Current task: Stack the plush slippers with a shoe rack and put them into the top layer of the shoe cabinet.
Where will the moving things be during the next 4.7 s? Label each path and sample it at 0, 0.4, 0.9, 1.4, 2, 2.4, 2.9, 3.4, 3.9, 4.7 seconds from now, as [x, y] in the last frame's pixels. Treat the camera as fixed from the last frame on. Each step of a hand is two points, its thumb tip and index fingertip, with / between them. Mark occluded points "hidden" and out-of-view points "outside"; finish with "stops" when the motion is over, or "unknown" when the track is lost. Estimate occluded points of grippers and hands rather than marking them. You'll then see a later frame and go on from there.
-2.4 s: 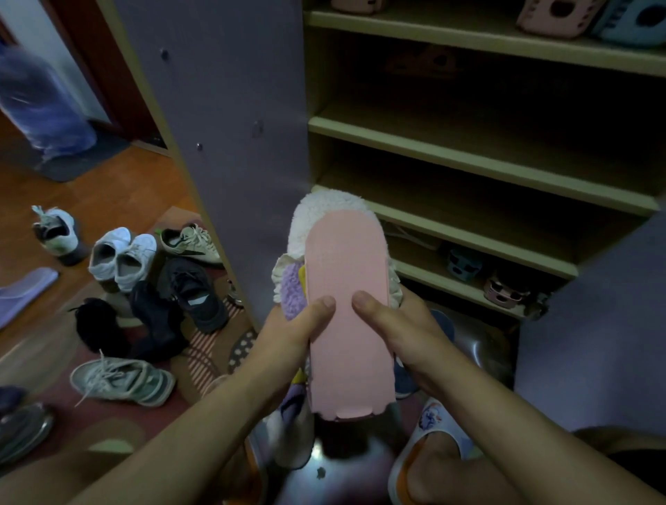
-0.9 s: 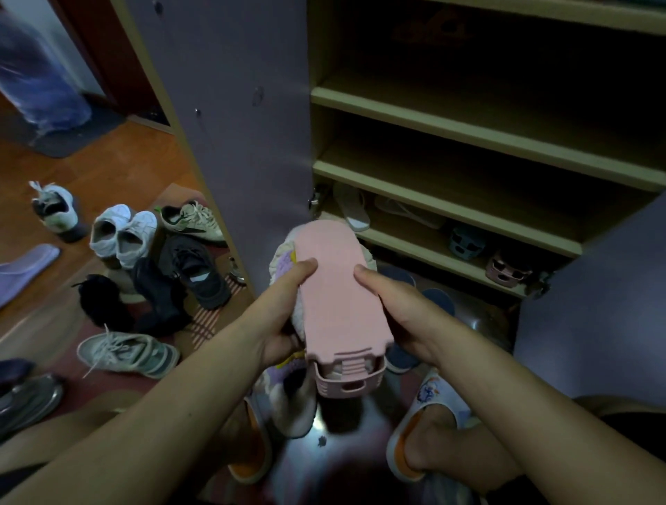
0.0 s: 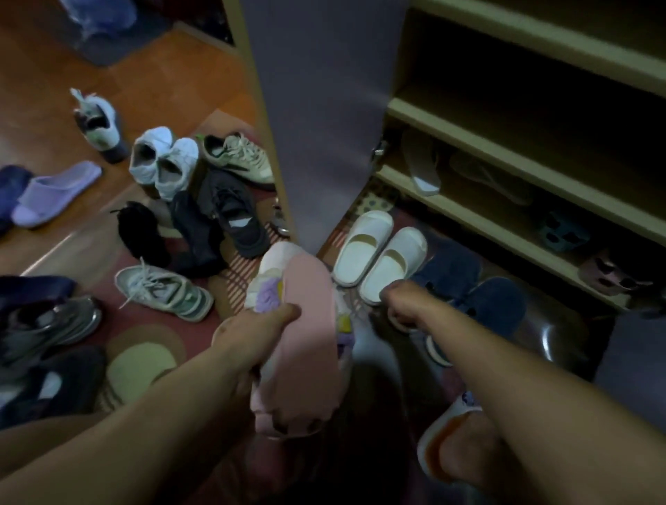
pink shoe rack: [302, 349] [264, 350] [360, 346] [436, 375] [487, 386] outside outside outside outside outside
white plush slipper with purple trim: [271, 292] [235, 295] [310, 292] [391, 194] [431, 174] outside hidden hidden hidden hidden
white plush slipper with purple trim: [344, 331] [323, 338] [481, 280] outside outside hidden hidden outside outside outside
left hand: [301, 300]/[281, 314] [265, 313]/[255, 323] [353, 297]/[348, 303] [431, 185]/[456, 199] [476, 164]/[494, 179] outside unknown
right hand: [382, 295]/[379, 298] [331, 342]/[338, 331] [498, 245]/[479, 236] [597, 219]/[586, 185] [624, 244]/[546, 222] outside outside outside outside outside

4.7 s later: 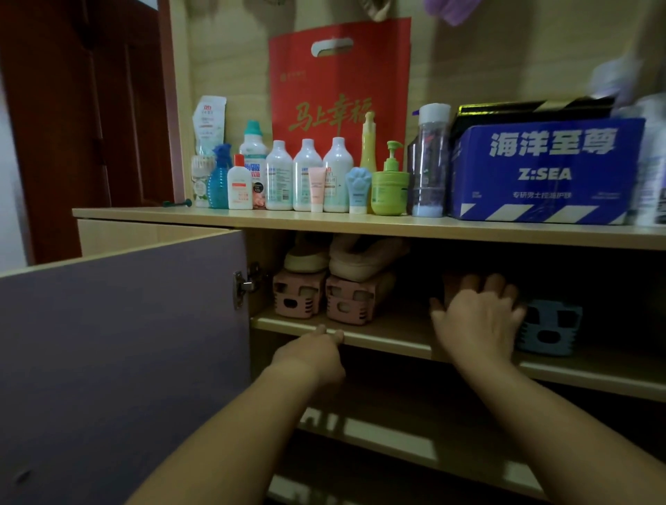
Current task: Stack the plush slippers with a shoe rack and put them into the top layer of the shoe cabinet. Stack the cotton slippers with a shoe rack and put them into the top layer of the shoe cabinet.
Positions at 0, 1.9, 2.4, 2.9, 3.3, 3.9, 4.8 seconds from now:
pink shoe rack: [468, 292] hidden hidden outside outside hidden outside

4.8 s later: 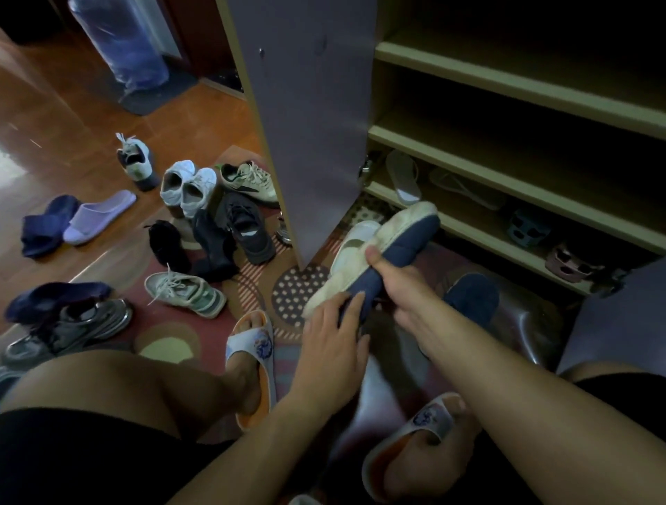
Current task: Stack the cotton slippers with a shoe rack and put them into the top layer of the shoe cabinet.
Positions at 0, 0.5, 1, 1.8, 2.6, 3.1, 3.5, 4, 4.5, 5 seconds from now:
pink shoe rack: [321, 355] [322, 350] [324, 282] [354, 269] [320, 242] [338, 224] [354, 203] [348, 231] [351, 274] [358, 270]
navy cotton slipper: [375, 262] [431, 284] [434, 221] [401, 233] [403, 228] [402, 225] [423, 200] [407, 203] [340, 168] [345, 169]
left hand: [362, 337]/[351, 296] [342, 378]/[297, 352] [342, 326]/[288, 283] [314, 281]/[346, 241] [309, 280]/[287, 203] [311, 275]/[298, 218] [338, 304]/[327, 229] [343, 295]/[330, 208] [335, 218]/[324, 189] [350, 227]/[348, 201]
right hand: [366, 247]/[374, 266] [433, 251]/[443, 280] [435, 204]/[444, 213] [403, 243]/[396, 259] [391, 240]/[385, 232] [403, 234]/[396, 223] [418, 214]/[409, 198] [401, 235]/[387, 223] [514, 159]/[510, 148] [380, 209]/[383, 177]

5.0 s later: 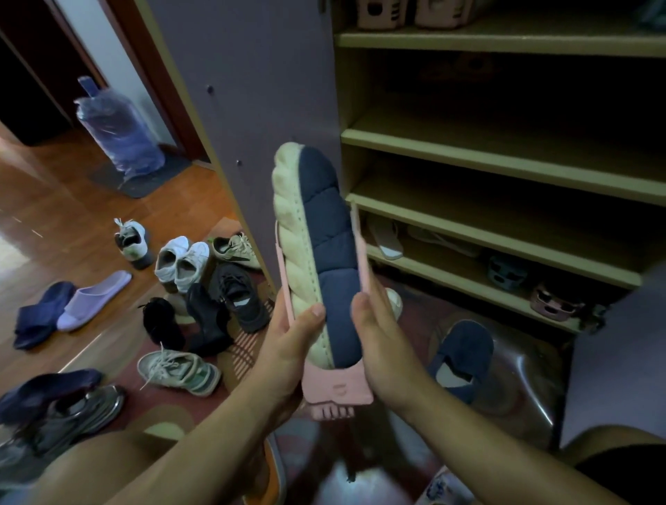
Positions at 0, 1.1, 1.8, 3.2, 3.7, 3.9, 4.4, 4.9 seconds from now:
pink shoe rack: [335, 349] [323, 392] [324, 393] [390, 364] [495, 266] [532, 177] [569, 30] [551, 19]
navy cotton slipper: [315, 255] [305, 307] [315, 306] [315, 243] [458, 66] outside hidden hidden
navy cotton slipper: [460, 361] [460, 361] [450, 363] [377, 240] [550, 83] outside outside outside
left hand: [325, 307]/[323, 279] [325, 347]/[295, 331] [332, 338]/[301, 327] [336, 242]/[349, 240] [466, 100]/[489, 115] [515, 11]/[539, 23] outside outside
right hand: [345, 295]/[351, 257] [403, 352]/[403, 348] [457, 390]/[462, 393] [431, 293]/[458, 210] [591, 98]/[553, 97] [615, 30]/[589, 29] outside outside

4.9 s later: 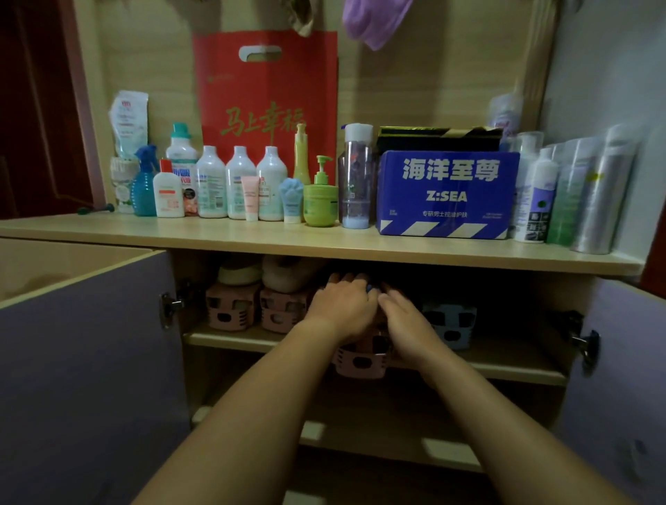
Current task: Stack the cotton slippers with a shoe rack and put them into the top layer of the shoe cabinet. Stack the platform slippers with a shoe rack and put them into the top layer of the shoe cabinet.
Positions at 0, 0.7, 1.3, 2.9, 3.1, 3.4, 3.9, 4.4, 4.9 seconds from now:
pink shoe rack: [362, 352] [349, 315] [356, 311] stops
navy cotton slipper: [370, 289] [351, 280] [358, 280] stops
blue shoe rack: [450, 322] [450, 322] [443, 304] outside outside outside outside outside outside
left hand: [373, 287]/[368, 285] [317, 346]/[313, 328] [320, 392]/[318, 350] outside outside outside outside outside outside
right hand: [376, 292]/[370, 284] [339, 303]/[363, 264] [417, 313]/[454, 299] outside outside outside outside outside outside

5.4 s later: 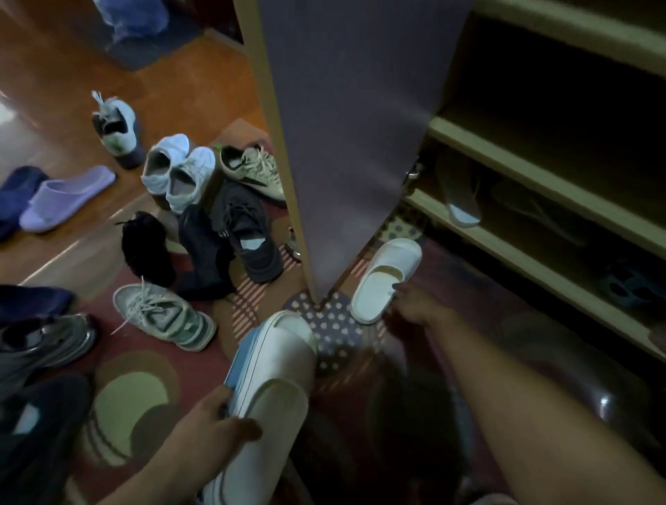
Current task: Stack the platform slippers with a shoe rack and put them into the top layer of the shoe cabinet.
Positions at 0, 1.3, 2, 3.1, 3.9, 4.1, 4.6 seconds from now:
blue shoe rack: [242, 362] outside hidden hidden hidden hidden hidden
white platform slipper: [265, 406] [503, 396] outside hidden hidden hidden hidden
white platform slipper: [385, 279] outside [648, 70] hidden hidden hidden hidden
left hand: [259, 430]/[249, 414] [518, 491]/[514, 391] unknown
right hand: [388, 302]/[390, 288] outside outside unknown

